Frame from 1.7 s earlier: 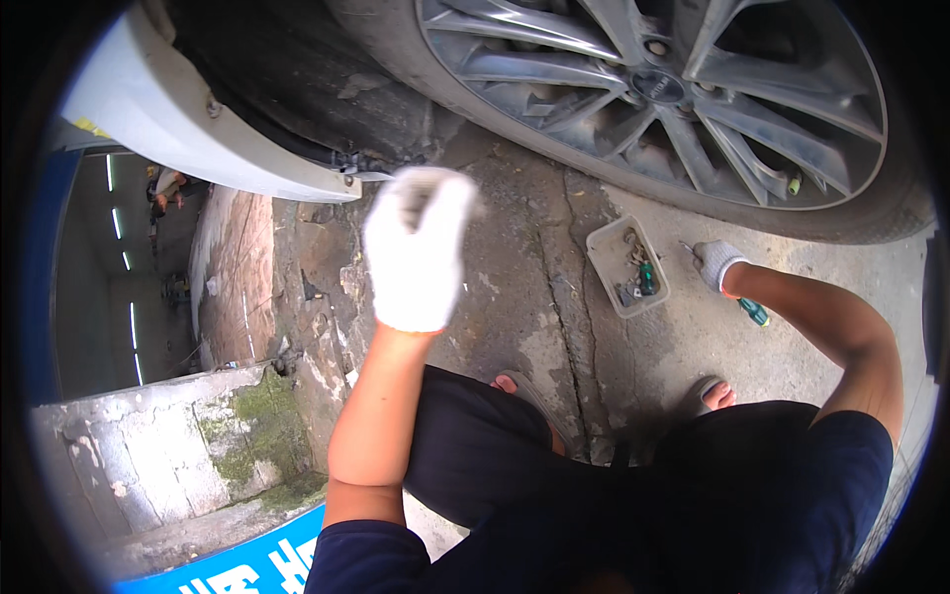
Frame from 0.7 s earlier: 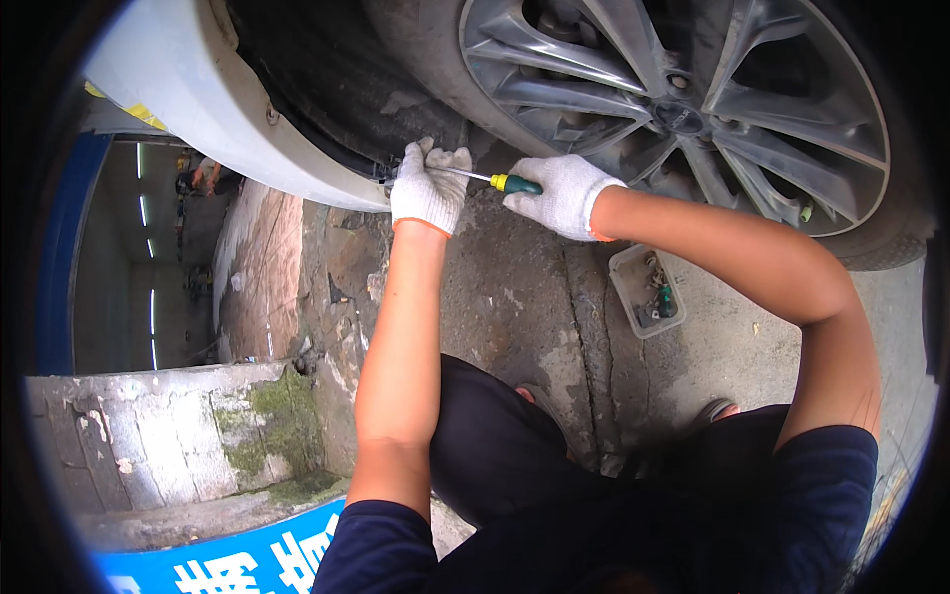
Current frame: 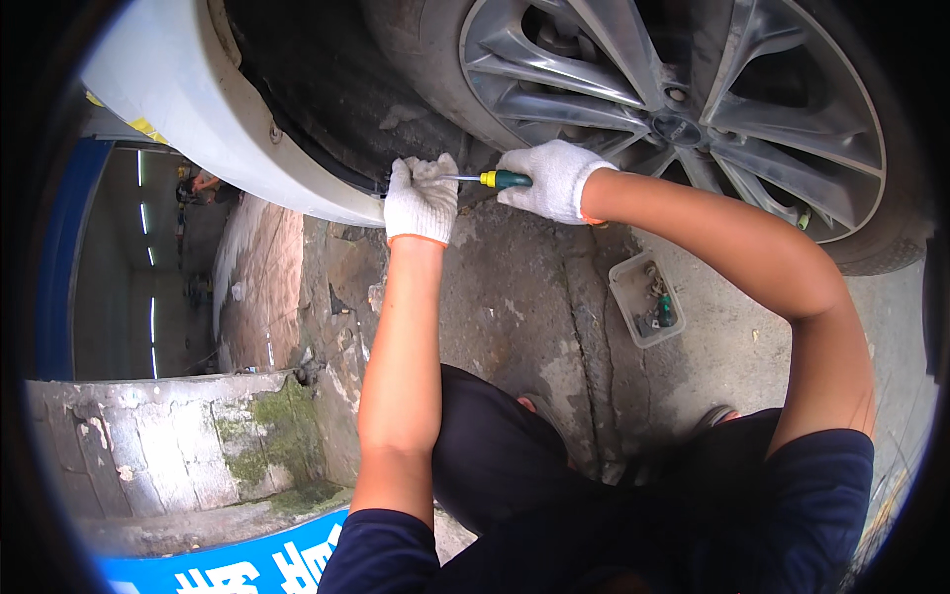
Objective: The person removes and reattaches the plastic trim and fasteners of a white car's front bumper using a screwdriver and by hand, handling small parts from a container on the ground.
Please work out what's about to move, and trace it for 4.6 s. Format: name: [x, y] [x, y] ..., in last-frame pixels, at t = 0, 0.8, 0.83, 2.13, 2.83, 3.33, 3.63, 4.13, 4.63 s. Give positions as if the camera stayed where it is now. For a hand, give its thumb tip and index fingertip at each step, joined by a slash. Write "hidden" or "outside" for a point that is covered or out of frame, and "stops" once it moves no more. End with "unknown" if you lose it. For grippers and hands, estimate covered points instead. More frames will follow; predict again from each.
green and yellow screwdriver: [487, 178] [486, 173] [486, 175] [482, 189] [478, 187] [475, 187] [474, 188] stops
white plastic wheel arch trim: [249, 131] [249, 131] [249, 131] [202, 99] [188, 65] [191, 66] [191, 66] [184, 80] [178, 85]
left hand: [392, 163]/[408, 166] [408, 185]/[412, 194] [411, 196]/[407, 208] [324, 132]/[249, 177] [277, 83]/[167, 149] [280, 96]/[165, 158] [283, 91]/[162, 154] [289, 98]/[171, 163] [294, 102]/[175, 168]
right hand: [505, 197]/[509, 178] [513, 194]/[510, 168] [512, 195]/[510, 169] [513, 210]/[513, 190] [507, 210]/[508, 189] [505, 208]/[506, 187] [503, 212]/[504, 190] [502, 212]/[504, 191] [500, 219]/[501, 196]

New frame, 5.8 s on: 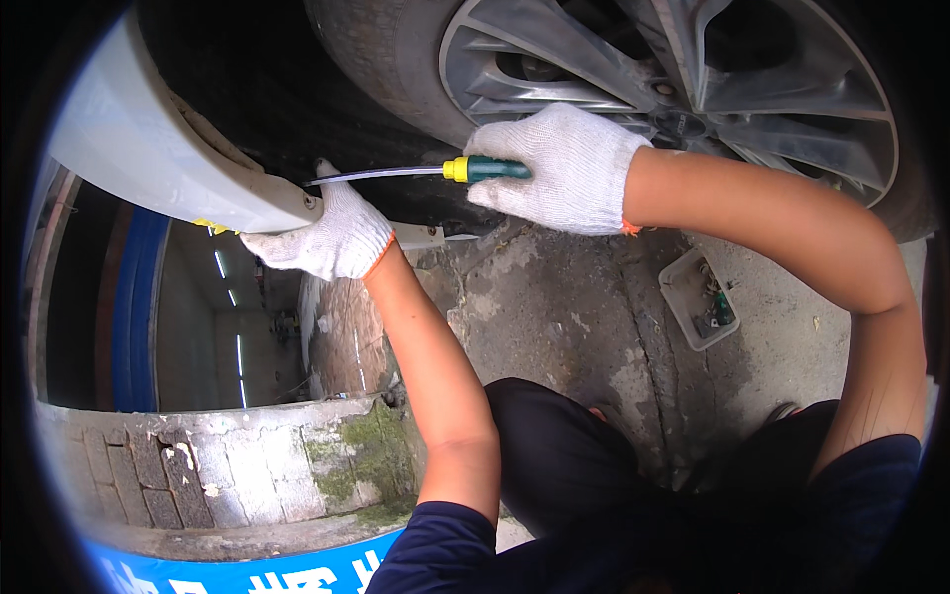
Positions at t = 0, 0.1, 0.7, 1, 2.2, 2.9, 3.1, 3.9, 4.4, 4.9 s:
green and yellow screwdriver: [453, 169] [454, 174] [456, 174] [445, 167] [438, 143] [426, 170] [509, 171] [604, 292] [645, 356] [645, 356]
white plastic wheel arch trim: [226, 172] [223, 171] [222, 174] [219, 175] [220, 175] [217, 176] [219, 175] [304, 153] [326, 180] [320, 174]
left hand: [314, 173]/[243, 235] [310, 170]/[243, 230] [314, 170]/[244, 233] [313, 171]/[247, 232] [312, 162]/[248, 237] [302, 163]/[246, 234] [306, 165]/[247, 238] [352, 212]/[308, 210] [366, 231]/[321, 231] [362, 223]/[307, 226]
right hand: [485, 198]/[485, 163] [482, 201]/[489, 169] [485, 197]/[503, 182] [478, 190]/[495, 171] [483, 162]/[480, 127] [474, 195]/[491, 176] [545, 211]/[562, 185] [867, 372]/[874, 364] [307, 172]/[365, 123] [302, 189]/[345, 144]

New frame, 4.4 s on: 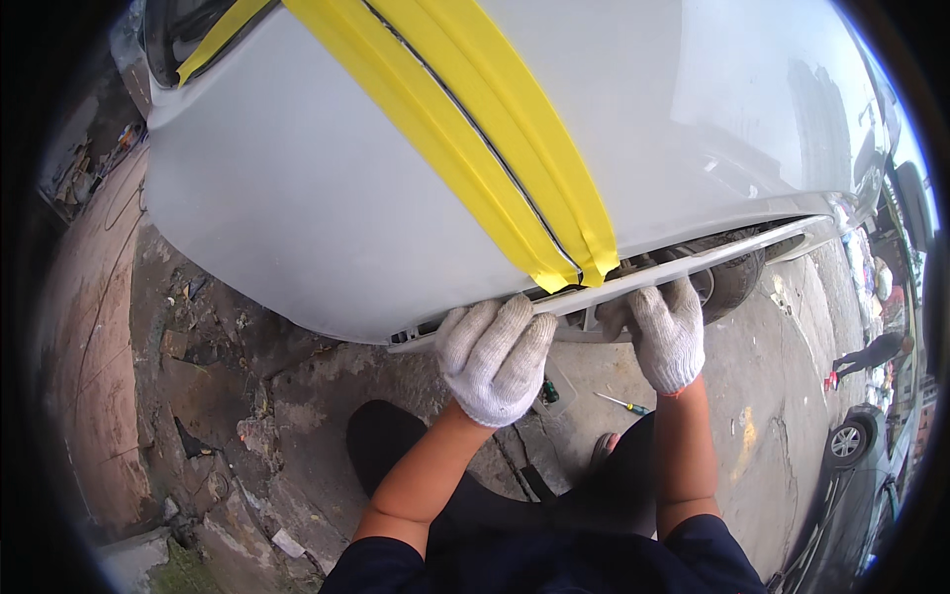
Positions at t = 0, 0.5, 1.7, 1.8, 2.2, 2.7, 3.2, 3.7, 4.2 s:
white plastic wheel arch trim: [609, 290] [595, 278] [596, 288] [595, 291] [595, 292] [601, 292] [602, 291] [616, 310] [608, 296]
left hand: [538, 330]/[543, 322] [511, 320]/[506, 308] [495, 331]/[457, 320] [500, 331]/[459, 321] [500, 331]/[459, 321] [502, 332]/[458, 326] [505, 326]/[461, 321] [516, 337]/[467, 335] [520, 330]/[469, 324]
right hand: [628, 284]/[624, 267] [591, 282]/[596, 263] [603, 283]/[599, 275] [610, 279]/[601, 273] [611, 283]/[604, 277] [608, 283]/[600, 280] [615, 274]/[596, 277] [736, 251]/[700, 258] [749, 246]/[702, 256]

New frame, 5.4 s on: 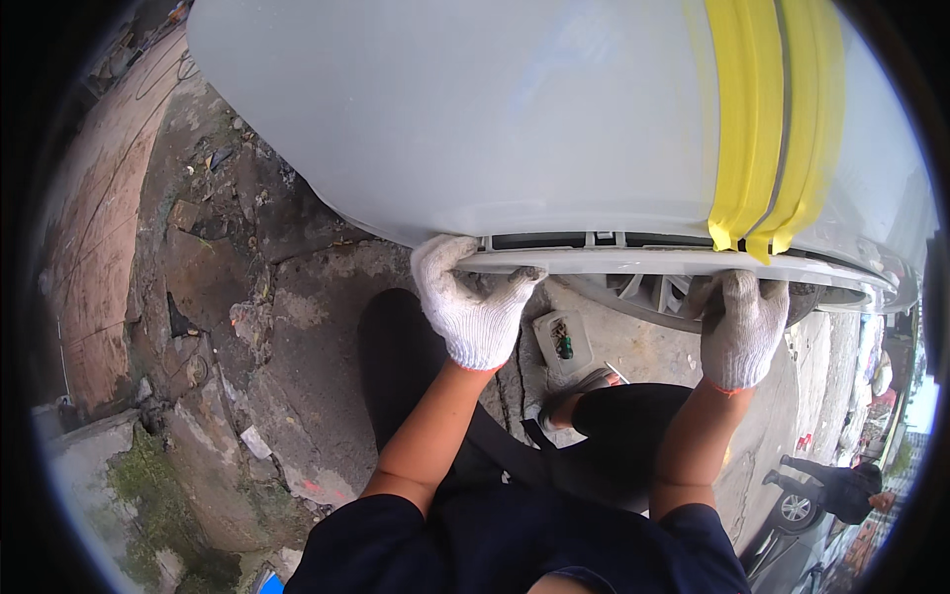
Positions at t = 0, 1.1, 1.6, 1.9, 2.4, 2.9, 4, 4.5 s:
white plastic wheel arch trim: [720, 263] [647, 267] [653, 267] [649, 265] [648, 262] [613, 244] [703, 282] [690, 323]
left hand: [539, 267]/[474, 244] [471, 261]/[459, 249] [460, 263]/[503, 239] [464, 261]/[504, 238] [466, 265]/[492, 249] [460, 278]/[468, 253] [408, 272]/[423, 260] [426, 284]/[436, 264]
right hand: [724, 259]/[729, 249] [681, 257]/[698, 233] [678, 253]/[686, 240] [684, 257]/[693, 236] [698, 255]/[707, 230] [718, 253]/[709, 218] [766, 270]/[758, 253] [744, 296]/[770, 276]

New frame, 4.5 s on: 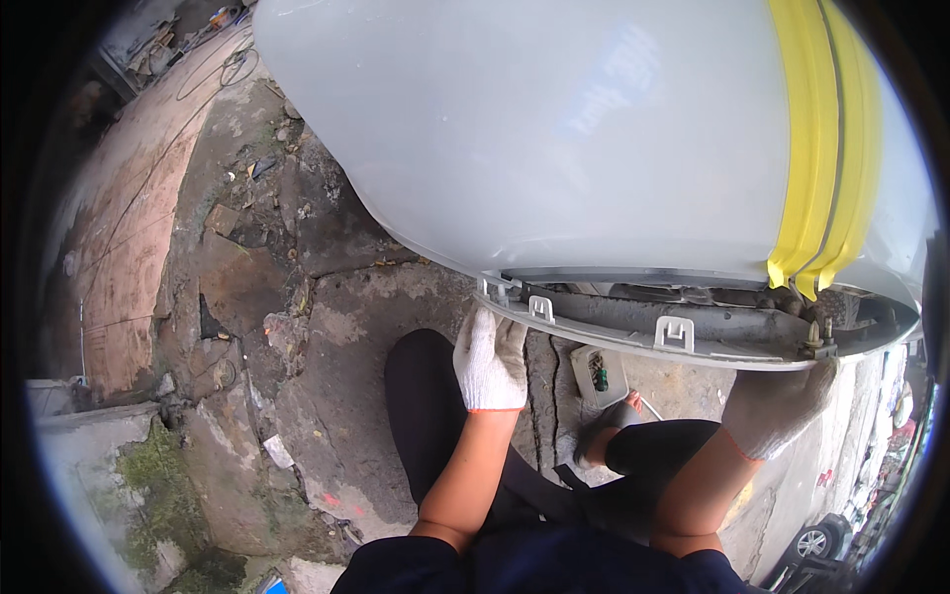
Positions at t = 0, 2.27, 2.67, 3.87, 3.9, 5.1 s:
white plastic wheel arch trim: [735, 358] [737, 388] [746, 354] [699, 280] [702, 291] [735, 395]
left hand: [480, 311]/[490, 291] [477, 297]/[493, 290] [481, 283]/[499, 277] [459, 272]/[477, 258] [461, 274]/[479, 260] [494, 331]/[512, 293]
right hand: [784, 331]/[808, 312] [774, 363]/[802, 349] [753, 331]/[794, 314] [723, 331]/[746, 292] [721, 331]/[749, 293] [773, 369]/[831, 386]

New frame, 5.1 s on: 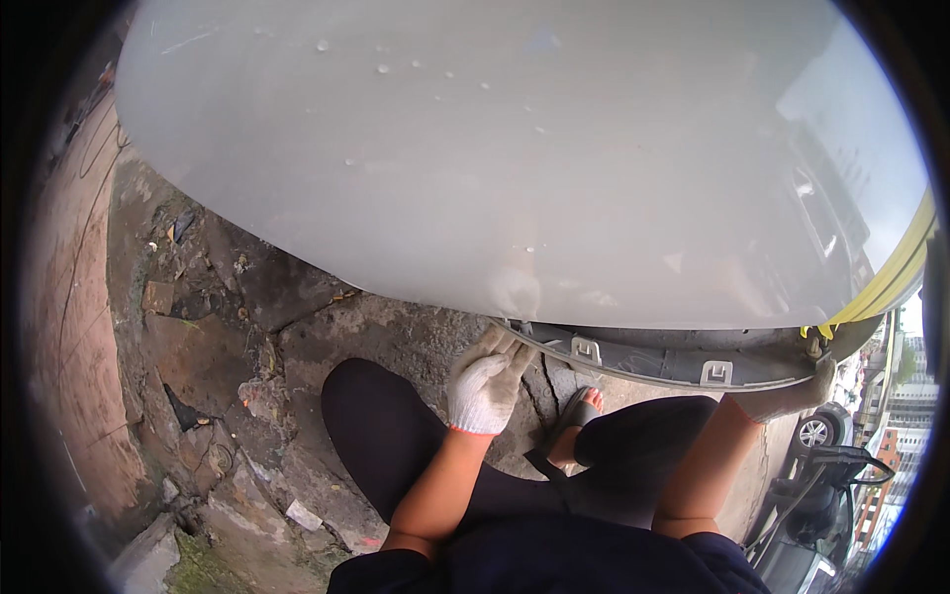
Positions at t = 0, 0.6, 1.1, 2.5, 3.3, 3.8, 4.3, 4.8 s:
white plastic wheel arch trim: [750, 383] [752, 383] [751, 352] [744, 320] [680, 317] [660, 321] [647, 324] [662, 322]
left hand: [501, 361]/[508, 317] [510, 356]/[515, 313] [488, 317]/[502, 306] [495, 308]/[507, 310] [554, 298]/[567, 296] [545, 301]/[571, 274] [568, 299]/[581, 257] [561, 317]/[540, 285]
right hand: [774, 350]/[825, 358] [776, 348]/[820, 356] [826, 345]/[804, 275] [749, 295]/[754, 277] [557, 303]/[587, 259] [622, 290]/[620, 266] [624, 297]/[607, 288] [613, 300]/[634, 277]

